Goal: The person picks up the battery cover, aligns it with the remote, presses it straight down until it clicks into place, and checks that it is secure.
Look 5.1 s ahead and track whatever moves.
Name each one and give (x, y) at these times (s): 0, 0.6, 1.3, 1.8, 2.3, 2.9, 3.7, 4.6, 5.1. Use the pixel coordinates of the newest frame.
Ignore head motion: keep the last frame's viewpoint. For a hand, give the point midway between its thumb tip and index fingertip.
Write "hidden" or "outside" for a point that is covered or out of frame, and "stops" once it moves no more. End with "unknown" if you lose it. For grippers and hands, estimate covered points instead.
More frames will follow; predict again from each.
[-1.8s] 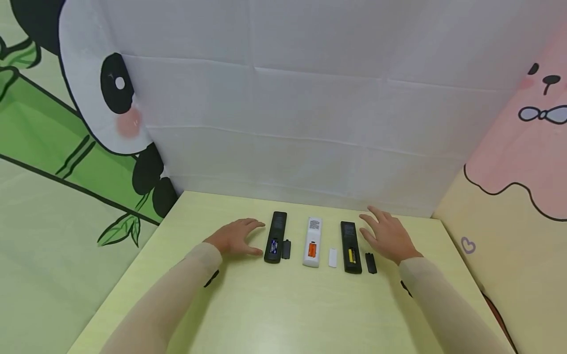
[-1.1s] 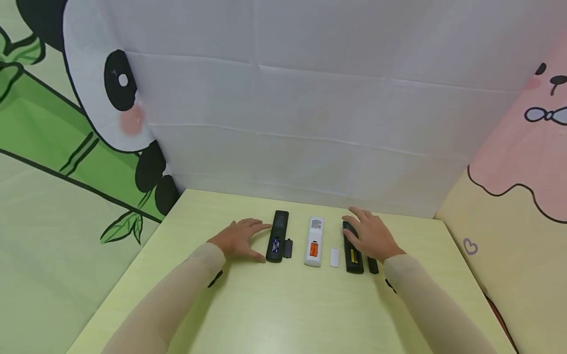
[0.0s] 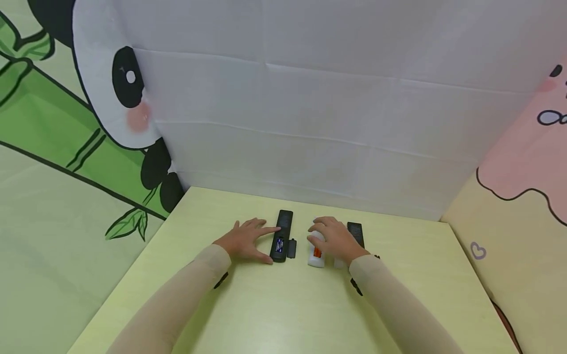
right hand: (301, 235) (287, 239) (283, 241) (284, 242) (284, 242) (284, 241) (284, 239) (284, 236) (283, 234)

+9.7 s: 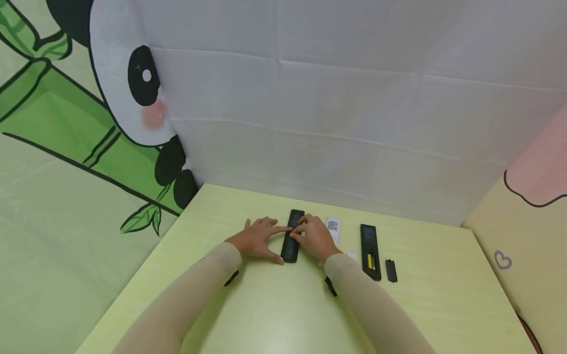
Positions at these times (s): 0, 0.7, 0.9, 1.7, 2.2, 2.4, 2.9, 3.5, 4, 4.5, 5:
right hand: (284, 236) (284, 237) (284, 237) (284, 238) (289, 233) (294, 232) (308, 228) (321, 223) (331, 223) (338, 232) (339, 245)

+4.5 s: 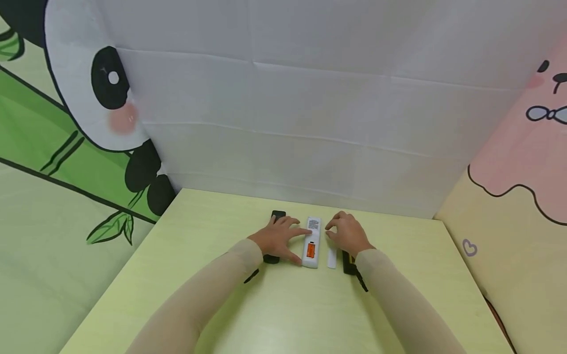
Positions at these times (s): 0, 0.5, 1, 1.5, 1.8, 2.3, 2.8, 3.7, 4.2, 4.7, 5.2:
white battery cover: (331, 259) (331, 259) (328, 266) (328, 266) (328, 265) (328, 266) (327, 263) (319, 258) (312, 255) stops
right hand: (318, 232) (319, 245) (321, 251) (322, 255) (322, 254) (321, 253) (321, 252) (312, 246) (305, 242) stops

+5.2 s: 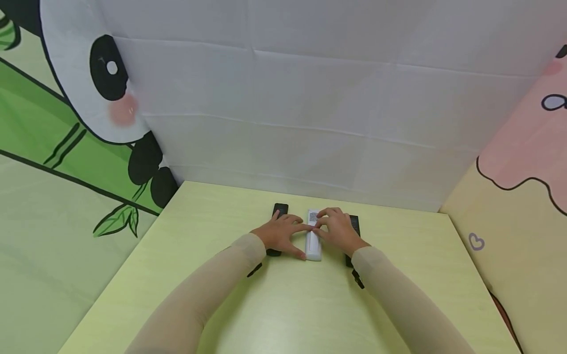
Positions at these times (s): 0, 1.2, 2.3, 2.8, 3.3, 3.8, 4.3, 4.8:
left hand: (302, 241) (302, 241) (302, 242) (302, 241) (302, 241) (309, 240) (319, 241) (329, 242)
right hand: (306, 231) (306, 234) (307, 235) (307, 235) (308, 233) (318, 231) (333, 230) (344, 230)

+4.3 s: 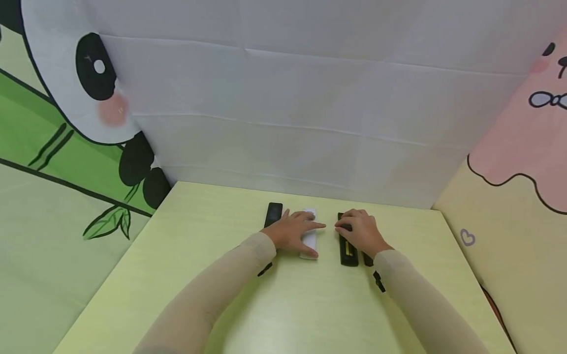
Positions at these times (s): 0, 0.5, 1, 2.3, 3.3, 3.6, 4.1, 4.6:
black battery cover: (368, 259) (368, 259) (368, 259) (369, 255) (366, 251) (362, 246) (356, 245) (352, 245)
left hand: (314, 239) (323, 241) (331, 244) (336, 246) stops
right hand: (327, 229) (338, 229) (351, 236) (356, 244) (355, 240) (351, 234) (346, 233) (343, 234)

